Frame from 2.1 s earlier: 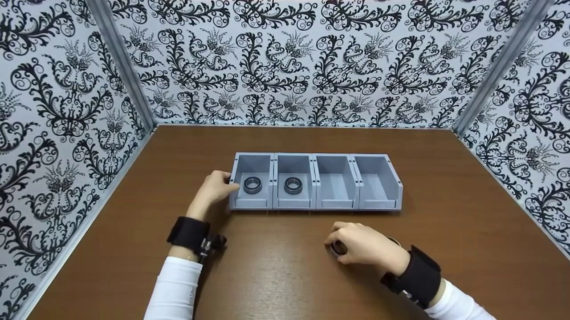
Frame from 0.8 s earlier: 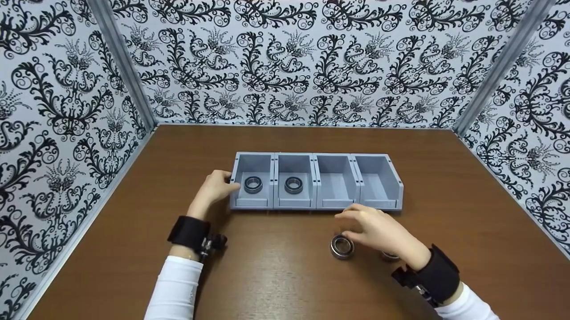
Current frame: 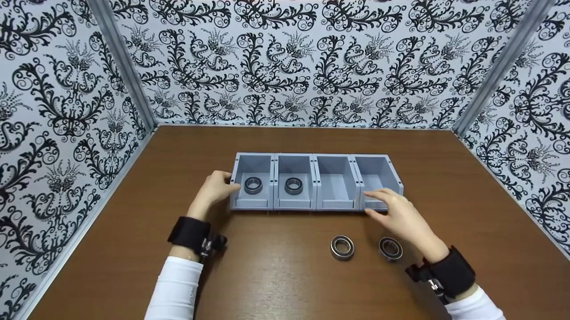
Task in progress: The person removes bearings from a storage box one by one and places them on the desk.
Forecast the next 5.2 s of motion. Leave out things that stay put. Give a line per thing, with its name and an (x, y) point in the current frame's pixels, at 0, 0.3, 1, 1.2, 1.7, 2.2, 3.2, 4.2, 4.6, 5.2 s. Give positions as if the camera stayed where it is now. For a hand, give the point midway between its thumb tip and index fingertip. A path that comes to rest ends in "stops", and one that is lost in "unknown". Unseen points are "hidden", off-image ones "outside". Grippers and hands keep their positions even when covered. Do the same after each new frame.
right hand: (366, 205) (376, 198) (394, 189) (397, 189) (398, 188) (395, 189) stops

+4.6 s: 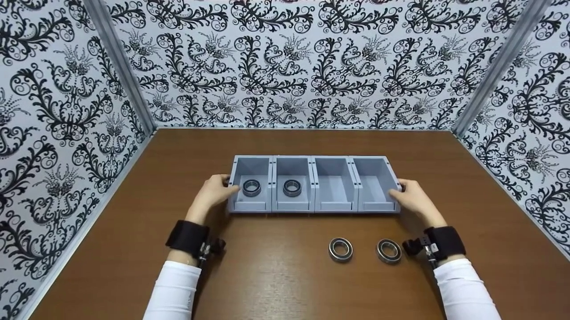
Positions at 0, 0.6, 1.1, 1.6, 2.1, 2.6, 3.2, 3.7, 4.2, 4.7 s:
left hand: (237, 183) (237, 182) (237, 176) (243, 172) (255, 170) (268, 169) (282, 172) (294, 175) (299, 180) (303, 183)

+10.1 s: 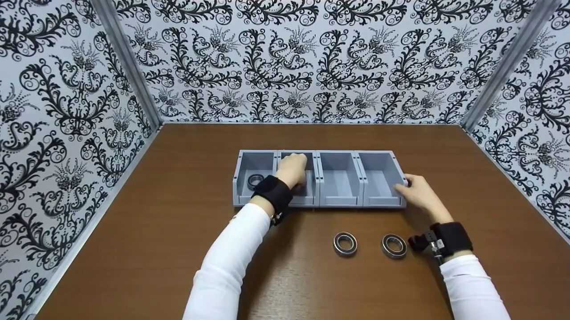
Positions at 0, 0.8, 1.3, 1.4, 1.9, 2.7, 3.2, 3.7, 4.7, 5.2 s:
black and silver ball bearing: (297, 179) (298, 176) (299, 174) (299, 174) (300, 170) (301, 166) (300, 165) (301, 167) (302, 174) (301, 179)

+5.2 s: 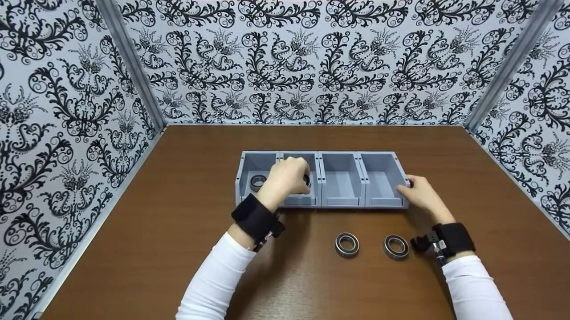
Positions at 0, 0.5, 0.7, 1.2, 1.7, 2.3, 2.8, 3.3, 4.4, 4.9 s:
black and silver ball bearing: (303, 180) (303, 186) (304, 188) (303, 196) (304, 203) (305, 213) (304, 220) (303, 228) (303, 238) (303, 240)
left hand: (304, 188) (304, 194) (305, 197) (307, 203) (309, 208) (307, 220) (307, 228) (309, 235) (306, 246) (306, 247)

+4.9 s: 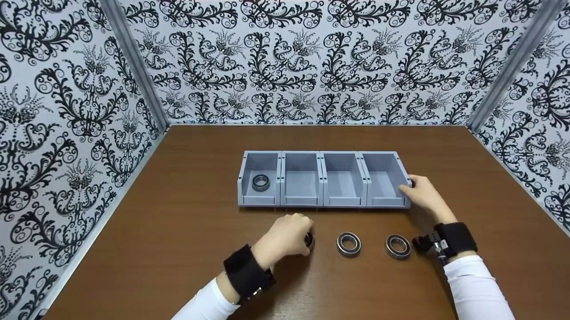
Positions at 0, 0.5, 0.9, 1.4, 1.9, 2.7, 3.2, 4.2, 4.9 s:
left hand: (308, 246) (307, 248) (308, 248) (309, 248) (309, 249) (309, 249) (308, 249) (302, 239) (288, 220)

